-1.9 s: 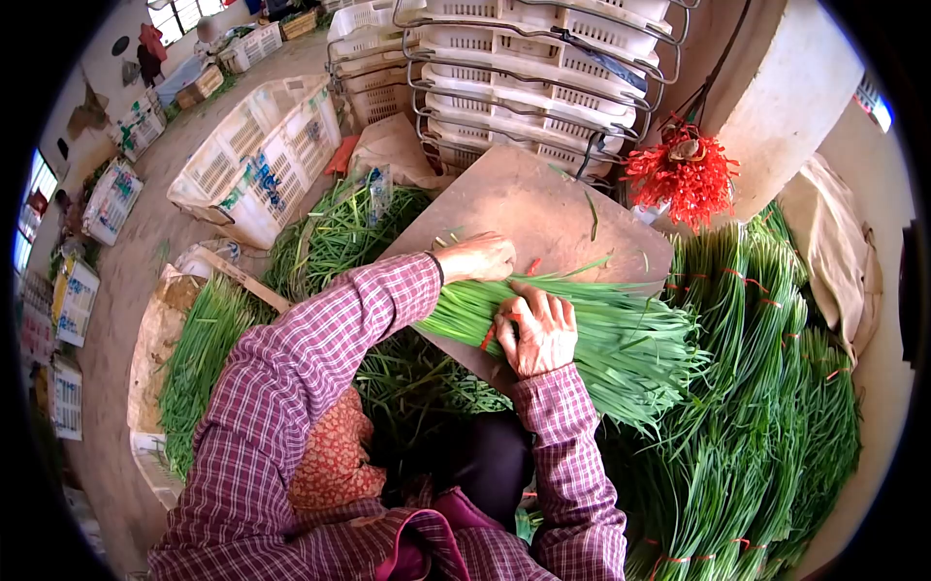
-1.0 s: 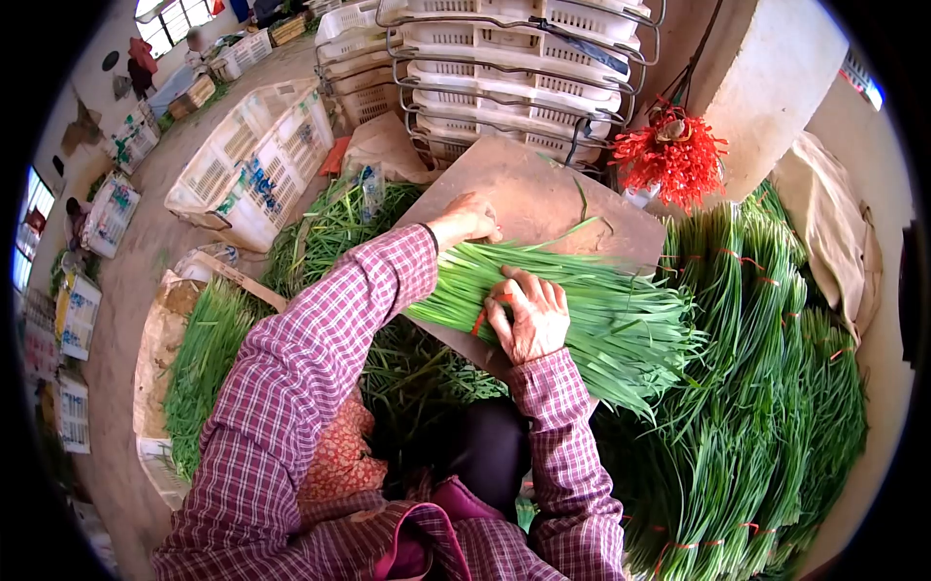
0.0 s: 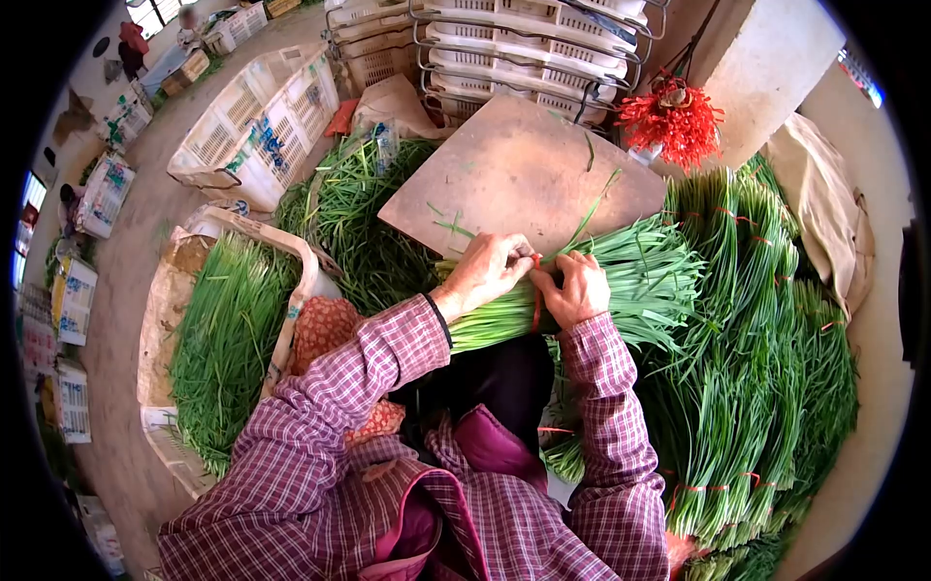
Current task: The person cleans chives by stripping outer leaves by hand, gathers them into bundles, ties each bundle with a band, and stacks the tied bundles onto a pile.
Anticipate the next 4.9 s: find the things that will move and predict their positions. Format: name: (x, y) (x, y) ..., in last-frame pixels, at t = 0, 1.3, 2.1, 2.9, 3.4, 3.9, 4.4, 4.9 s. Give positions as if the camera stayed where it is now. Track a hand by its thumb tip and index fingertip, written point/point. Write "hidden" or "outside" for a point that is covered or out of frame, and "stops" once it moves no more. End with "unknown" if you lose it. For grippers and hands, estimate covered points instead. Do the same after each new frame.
bundle of green chives: (589, 288) (588, 287) (599, 287) (606, 278) (589, 309) (526, 242) (579, 101) (583, 111)
red tie band: (537, 298) (536, 305) hidden hidden (605, 288) (488, 333) (549, 231) (560, 209)
left hand: (529, 262)/(528, 258) (529, 292)/(528, 266) (531, 317)/(536, 259) (519, 289)/(531, 247) (446, 215)/(474, 240) (481, 198)/(524, 206) (563, 185)/(555, 101) (592, 189)/(580, 132)
right hand: (536, 274)/(550, 273) (538, 278)/(549, 279) (541, 275)/(548, 267) (541, 248)/(547, 247) (649, 281)/(647, 279) (540, 354)/(541, 354) (610, 204)/(609, 204) (614, 193)/(611, 191)

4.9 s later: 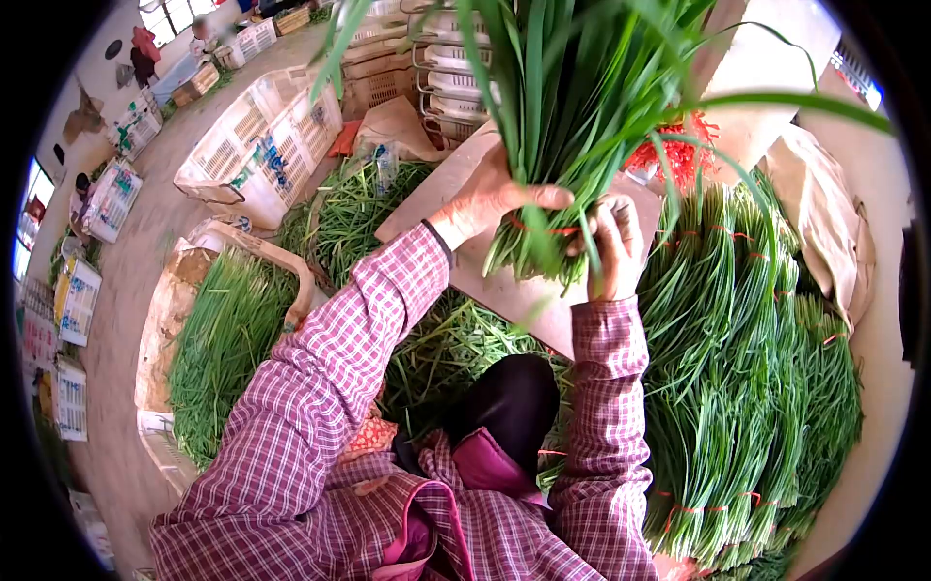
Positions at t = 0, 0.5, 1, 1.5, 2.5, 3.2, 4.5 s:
bundle of green chives: (564, 131) (621, 190) (612, 261) (600, 261) (601, 265) (601, 276) (366, 229)
red tie band: (545, 229) (551, 224) (547, 241) (544, 253) (533, 241) (526, 256) (382, 325)
left hand: (571, 207)/(563, 152) (664, 176)/(644, 123) (506, 289)/(536, 220) (498, 285)/(514, 221) (518, 270)/(525, 221) (518, 273)/(519, 237) (338, 268)/(380, 247)
right hand: (598, 212)/(596, 210) (608, 246)/(608, 243) (571, 218)/(572, 223) (559, 196)/(559, 197) (549, 187)/(550, 189) (542, 233)/(543, 236) (429, 281)/(449, 251)

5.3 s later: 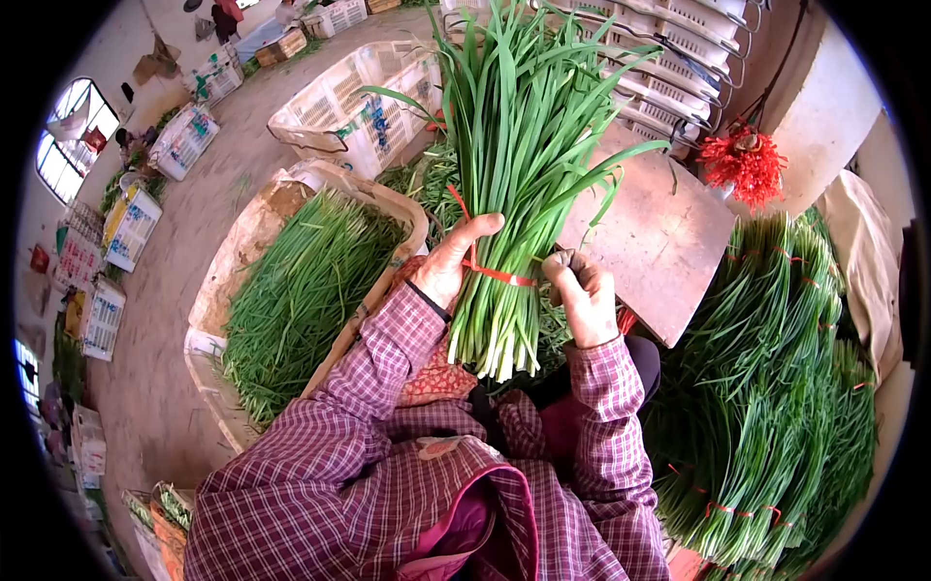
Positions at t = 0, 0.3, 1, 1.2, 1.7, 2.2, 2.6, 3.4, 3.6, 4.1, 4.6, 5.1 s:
bundle of green chives: (509, 189) (508, 205) (511, 208) (515, 203) (553, 226) (564, 231) (566, 236) (564, 241) (562, 233) (530, 195) (594, 242) (547, 211)
red tie band: (499, 275) (491, 281) (493, 291) (477, 303) (475, 338) (476, 346) (474, 348) (474, 346) (476, 344) (492, 293) (572, 298) (531, 329)
left hand: (495, 219)/(510, 218) (487, 225)/(503, 224) (489, 235)/(502, 239) (480, 251)/(495, 243) (488, 283)/(502, 266) (491, 296)/(508, 272) (493, 298)/(508, 271) (494, 298)/(510, 266) (499, 297)/(512, 265) (517, 251)/(518, 219) (518, 276)/(539, 281) (546, 260)/(556, 238)
right hand: (557, 263)/(550, 267) (632, 260)/(622, 280) (556, 294)/(554, 281) (604, 291)/(593, 290) (633, 198)/(644, 194) (650, 217)/(659, 195) (649, 230)/(656, 220) (610, 258)/(619, 232) (607, 256)/(621, 241) (706, 262)/(749, 238) (596, 312)/(565, 295) (551, 308)/(565, 268)

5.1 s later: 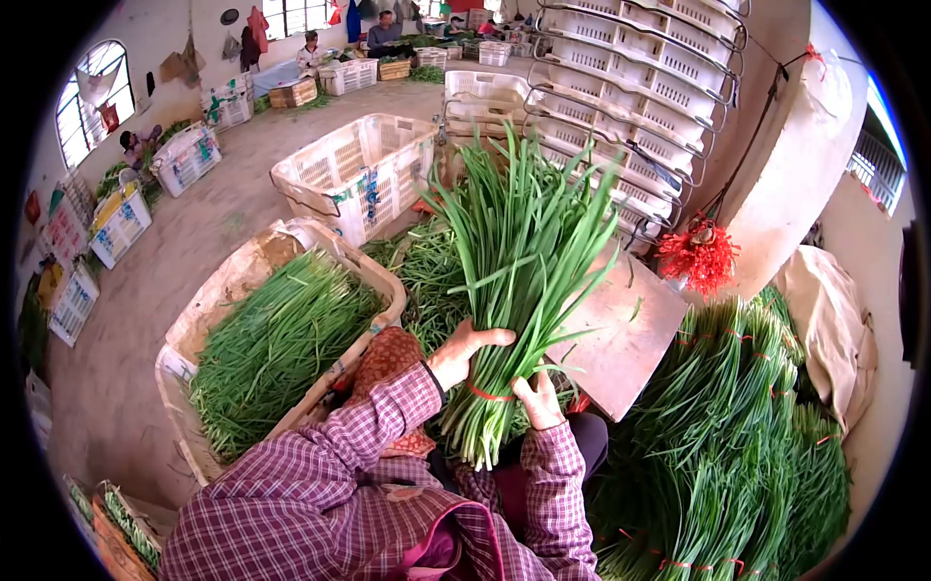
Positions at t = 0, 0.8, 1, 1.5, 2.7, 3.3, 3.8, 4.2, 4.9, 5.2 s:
bundle of green chives: (512, 298) (509, 310) (500, 313) (505, 323) (512, 329) (516, 329) (518, 332) (519, 330) (536, 332) (538, 335)
red tie band: (490, 395) (471, 416) (466, 419) (464, 425) (463, 440) (465, 443) (464, 443) (461, 441) (464, 451) (463, 456)
left hand: (508, 337)/(518, 321) (496, 362)/(501, 339) (492, 367)/(499, 347) (499, 378)/(501, 353) (490, 399)/(502, 365) (493, 402)/(505, 371) (494, 406)/(509, 371) (497, 408)/(508, 366) (495, 425)/(511, 379) (498, 432)/(512, 383)
right hand: (509, 379)/(523, 347) (598, 266)/(625, 262) (659, 271)/(682, 265) (548, 299)/(550, 288) (585, 239)/(597, 231) (595, 237)/(595, 214) (591, 239)/(588, 230) (622, 222)/(628, 213) (590, 236)/(592, 231) (590, 265)/(591, 253)

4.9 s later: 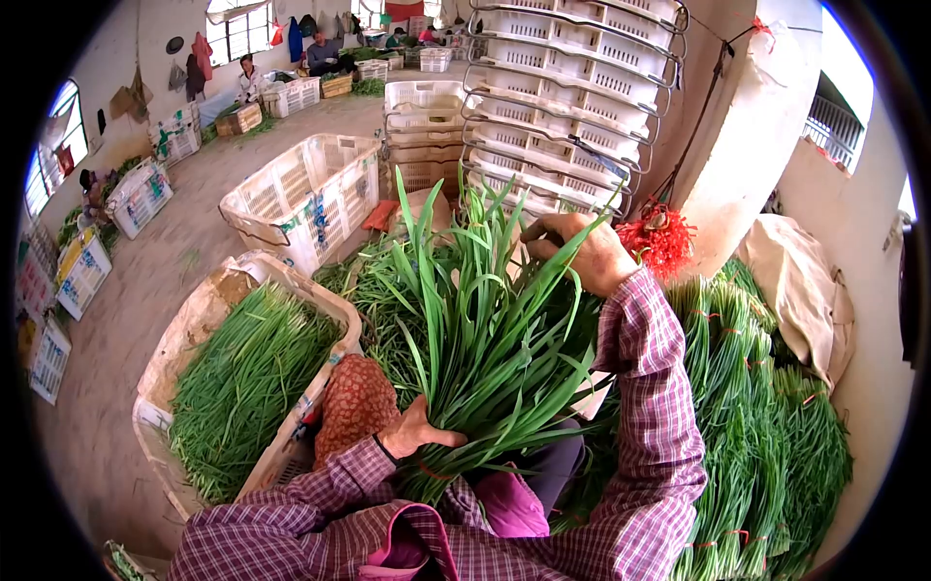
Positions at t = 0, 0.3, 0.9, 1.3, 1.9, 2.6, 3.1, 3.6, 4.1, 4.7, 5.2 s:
bundle of green chives: (487, 349) (489, 352) (490, 367) (502, 365) (505, 370) (508, 328) (465, 262) (519, 300) (781, 408) (763, 498) (754, 489)
red tie band: (435, 474) (433, 477) hidden hidden hidden hidden (422, 384) (485, 378) hidden hidden (752, 533)
left hand: (461, 444)/(471, 396) (465, 452)/(473, 401) (465, 463)/(476, 404) (466, 469)/(480, 406) (465, 475)/(482, 409) (458, 403)/(467, 344) (440, 343)/(442, 302) (520, 318)/(539, 314) (752, 398)/(747, 391) (609, 378)/(608, 381) (507, 352)/(510, 351)
right hand: (531, 246)/(534, 238) (533, 275)/(535, 261) (532, 294)/(547, 279) (540, 301)/(555, 288) (542, 312)/(535, 298) (578, 274)/(584, 266) (643, 324)/(660, 303) (583, 408)/(617, 339) (754, 484)/(810, 449) (743, 526)/(773, 501) (707, 509)/(724, 497)

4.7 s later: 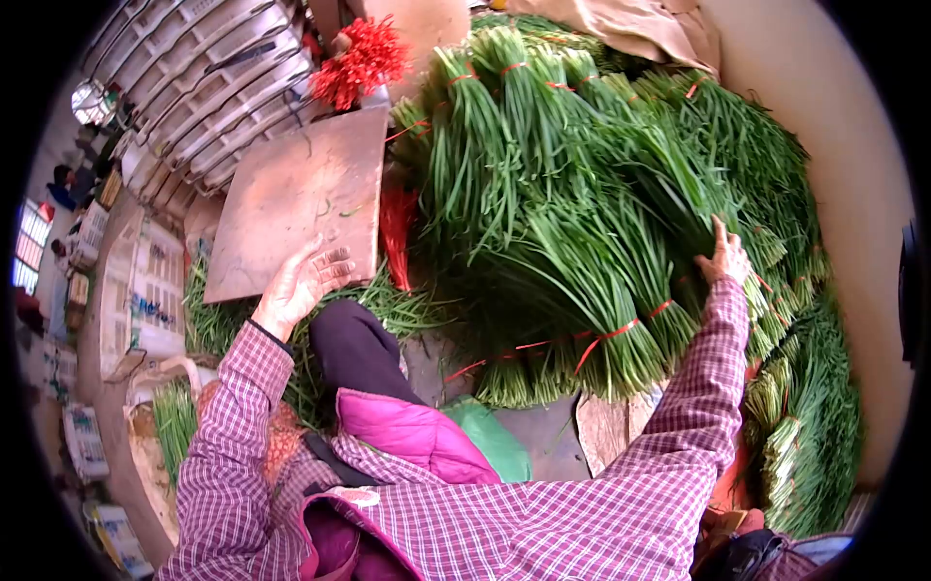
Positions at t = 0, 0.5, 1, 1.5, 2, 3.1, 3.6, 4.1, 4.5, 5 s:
bundle of green chives: (698, 218) (677, 213) (677, 213) (677, 213) (677, 213) (677, 213) (677, 213) hidden hidden hidden
red tie band: hidden hidden hidden hidden hidden (385, 276) (273, 211) (274, 221) (282, 189) (210, 257)
left hand: (315, 240)/(337, 237) (244, 295)/(256, 287) (234, 327)/(244, 318) (244, 311)/(254, 305) (246, 314)/(256, 307) (218, 327)/(227, 322) (202, 445)/(189, 434) (236, 487)/(203, 469) (224, 485)/(202, 470) (226, 480)/(203, 465)
right hand: (698, 263)/(714, 216) (604, 281)/(613, 254) (408, 269)/(415, 265) (403, 265)/(416, 266) (403, 254)/(408, 258) (383, 247)/(387, 251) (251, 182)/(255, 176) (276, 229)/(281, 219) (286, 202)/(295, 194) (220, 285)/(223, 278)

